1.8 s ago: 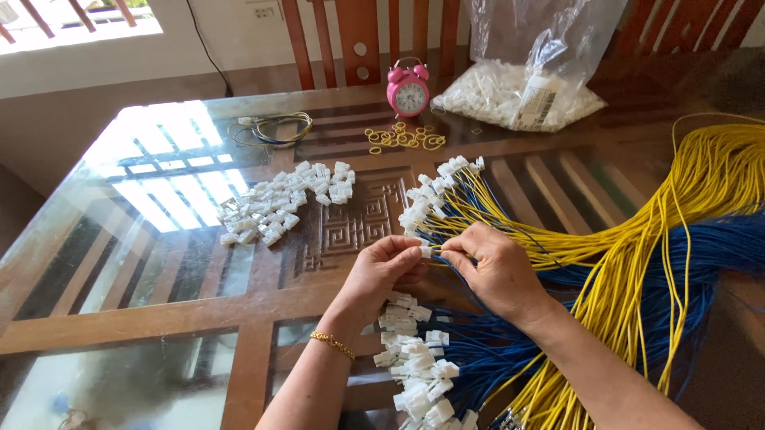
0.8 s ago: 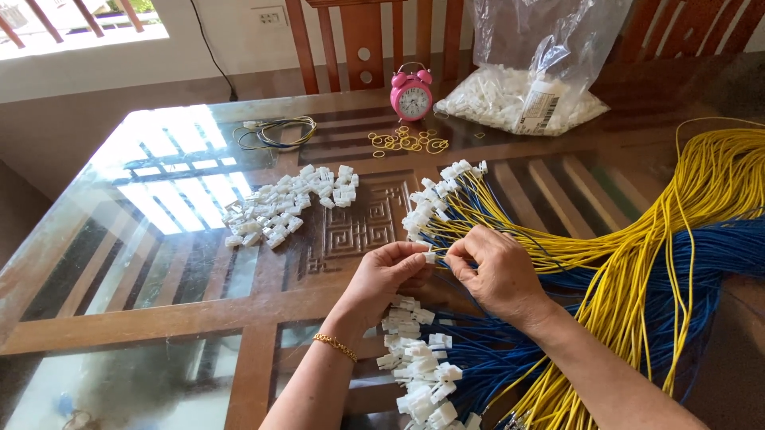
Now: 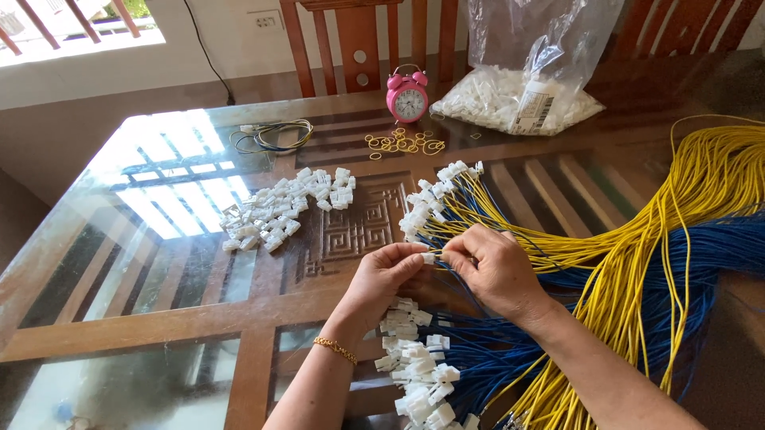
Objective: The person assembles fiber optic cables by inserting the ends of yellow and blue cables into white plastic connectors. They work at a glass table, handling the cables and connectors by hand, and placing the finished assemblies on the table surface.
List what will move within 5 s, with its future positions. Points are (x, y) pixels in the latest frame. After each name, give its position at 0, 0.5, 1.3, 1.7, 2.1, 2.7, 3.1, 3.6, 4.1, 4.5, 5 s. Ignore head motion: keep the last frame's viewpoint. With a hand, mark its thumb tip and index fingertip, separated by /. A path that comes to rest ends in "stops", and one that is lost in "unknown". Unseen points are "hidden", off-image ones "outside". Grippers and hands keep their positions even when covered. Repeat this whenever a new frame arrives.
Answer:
bundle of yellow and blue cables with white connectors: (476, 210) (469, 213) (496, 178) (510, 163) (491, 189) stops
small bunch of blue cables with white connectors: hidden hidden hidden hidden hidden (420, 287) (429, 245) (427, 253) (427, 254) (434, 264) (433, 266)
left hand: (424, 257)/(428, 249) (402, 242)/(402, 236) (443, 282)/(417, 305) (434, 274)/(432, 288) (398, 236)/(405, 232) (386, 235)/(399, 229) (383, 234)/(395, 221) (400, 243)/(405, 230) (397, 247)/(406, 234) (414, 244)/(412, 243) (412, 243)/(411, 242)
right hand: (443, 254)/(446, 255) (445, 288)/(441, 246) (467, 201)/(479, 176) (483, 176)/(502, 160) (454, 260)/(440, 245) (430, 291)/(433, 292) (444, 252)/(439, 264) (442, 254)/(439, 255) (441, 258)/(441, 255) (447, 246)/(441, 259) (478, 252)/(460, 279)

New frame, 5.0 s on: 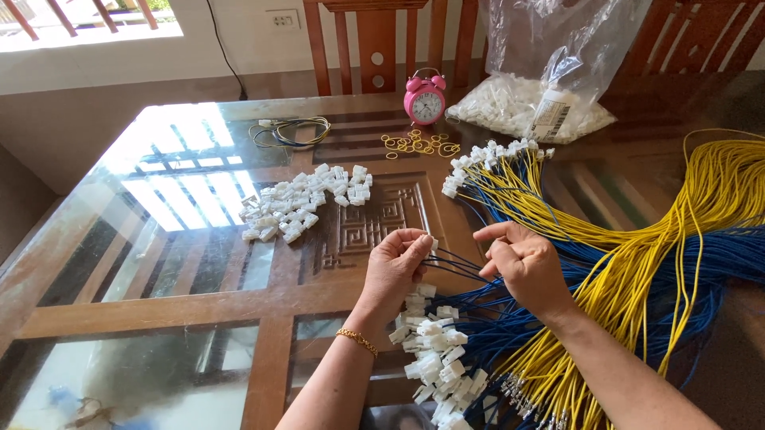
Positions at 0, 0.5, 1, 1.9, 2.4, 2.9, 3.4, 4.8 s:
yellow cable with metal tip: hidden hidden hidden (524, 352) (528, 360) (493, 228) (460, 237) (456, 244)
right hand: (496, 249)/(478, 275) (494, 257)/(471, 237) (493, 237)/(477, 224) (531, 346)/(535, 347) (529, 364)/(539, 359) (504, 237)/(498, 231) (467, 245)/(466, 243) (464, 252)/(464, 251)

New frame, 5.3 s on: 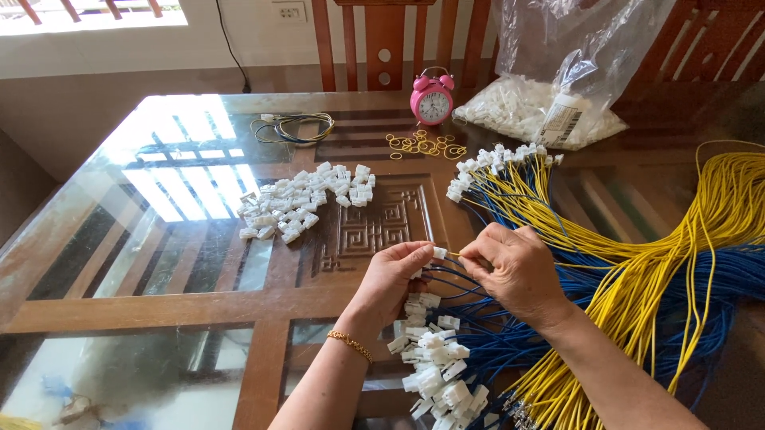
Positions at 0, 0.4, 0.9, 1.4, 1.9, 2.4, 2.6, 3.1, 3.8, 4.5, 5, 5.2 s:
yellow cable with metal tip: (457, 254) (457, 253) (456, 251) (455, 253) (456, 257) hidden hidden hidden (479, 274) (485, 275) hidden hidden
yellow cable with metal tip: hidden hidden hidden hidden hidden hidden hidden hidden (529, 376) (507, 244) (461, 251) (459, 255)
right hand: (461, 258)/(465, 260) (462, 256)/(467, 256) (461, 252)/(462, 253) (461, 259)/(463, 262) (459, 257)/(455, 257) (454, 257)/(456, 251) (452, 268)/(449, 271) (457, 268)/(459, 269) (526, 378)/(541, 372) (522, 253)/(512, 246) (467, 257)/(467, 256) (465, 263)/(465, 261)

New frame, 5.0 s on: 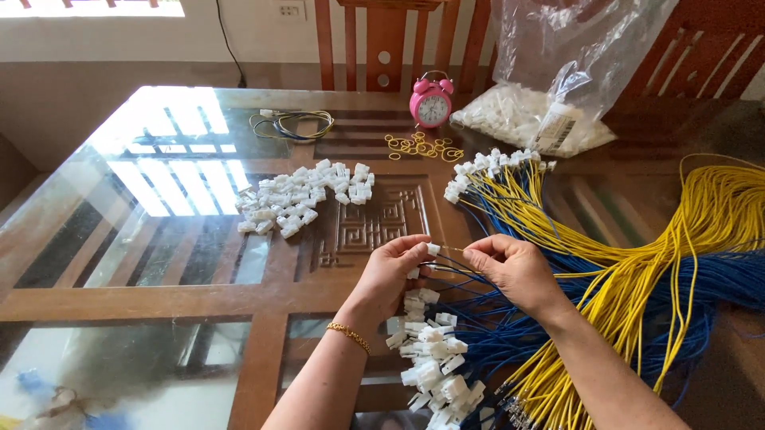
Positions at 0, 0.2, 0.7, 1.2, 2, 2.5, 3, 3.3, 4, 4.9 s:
left hand: (427, 243)/(429, 238) (427, 244)/(430, 239) (427, 247)/(431, 241) (427, 247)/(431, 241) (428, 248)/(430, 240) (431, 249)/(432, 242) (435, 250)/(435, 244) (435, 252)/(435, 246) (436, 251)/(432, 240) (423, 266)/(428, 232)
right hand: (464, 256)/(464, 254) (463, 262)/(463, 259) (462, 261)/(462, 261) (462, 261)/(463, 260) (468, 252)/(467, 259) (467, 253)/(470, 267) (464, 253)/(467, 267) (463, 254)/(466, 266) (462, 246)/(457, 248) (457, 265)/(458, 270)

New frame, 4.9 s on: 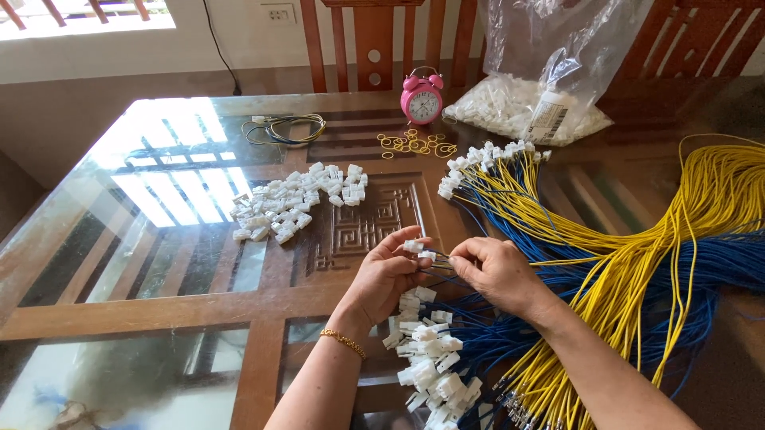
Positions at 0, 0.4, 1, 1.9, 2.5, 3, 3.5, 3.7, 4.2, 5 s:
small bunch of blue cables with white connectors: (439, 260) (441, 264) (447, 267) (442, 265) (445, 267) (446, 267) (446, 269) (446, 269) (449, 275) (431, 259)
yellow cable with metal tip: (445, 254) (447, 257) (467, 260) hidden hidden hidden hidden hidden hidden hidden
yellow cable with metal tip: hidden hidden (513, 372) (449, 253) (450, 254) (452, 254) (453, 254) (451, 255) (452, 258) (456, 236)
left hand: (416, 264)/(420, 229) (417, 241)/(423, 238) (422, 244)/(426, 239) (427, 246)/(430, 240) (430, 248)/(430, 244) (432, 248)/(431, 245) (434, 253)/(433, 247) (436, 255)/(435, 248) (446, 262)/(443, 253) (400, 226)/(419, 232)
right hand: (450, 262)/(452, 266) (454, 264)/(457, 266) (518, 374)/(528, 369) (453, 261)/(453, 258) (460, 258)/(455, 263) (462, 255)/(459, 263) (462, 252)/(460, 266) (461, 255)/(461, 268) (453, 258)/(457, 268) (426, 285)/(430, 277)

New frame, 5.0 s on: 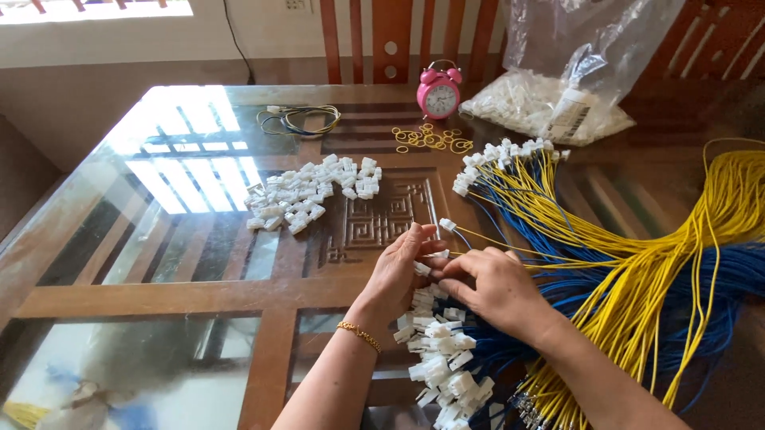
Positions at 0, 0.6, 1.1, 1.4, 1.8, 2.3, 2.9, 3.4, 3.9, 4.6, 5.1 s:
small bunch of blue cables with white connectors: (445, 256) (462, 251) (469, 264) (469, 263) (466, 259) (461, 259) (464, 260) (462, 259) (462, 258) (461, 263) (459, 266)
yellow cable with metal tip: hidden hidden (554, 345) (562, 336) (501, 235) (465, 246) (464, 249) (464, 249) (463, 249) (459, 253) (460, 255)
left hand: (415, 221)/(433, 228) (444, 247)/(446, 241) (445, 243)/(446, 245) (443, 242)/(444, 242) (439, 244)/(440, 229) (438, 240)/(445, 236) (444, 246)/(446, 249) (438, 236)/(441, 247) (440, 238)/(441, 248) (447, 245)/(446, 251) (448, 245)/(446, 248)
right hand: (439, 282)/(443, 273) (473, 262)/(472, 265) (560, 350)/(564, 348) (568, 338)/(580, 336) (508, 244)/(504, 241) (466, 254)/(465, 252) (471, 254)/(466, 250) (469, 253)/(470, 258) (468, 251)/(469, 257) (466, 256)/(469, 261) (468, 260)/(468, 262)

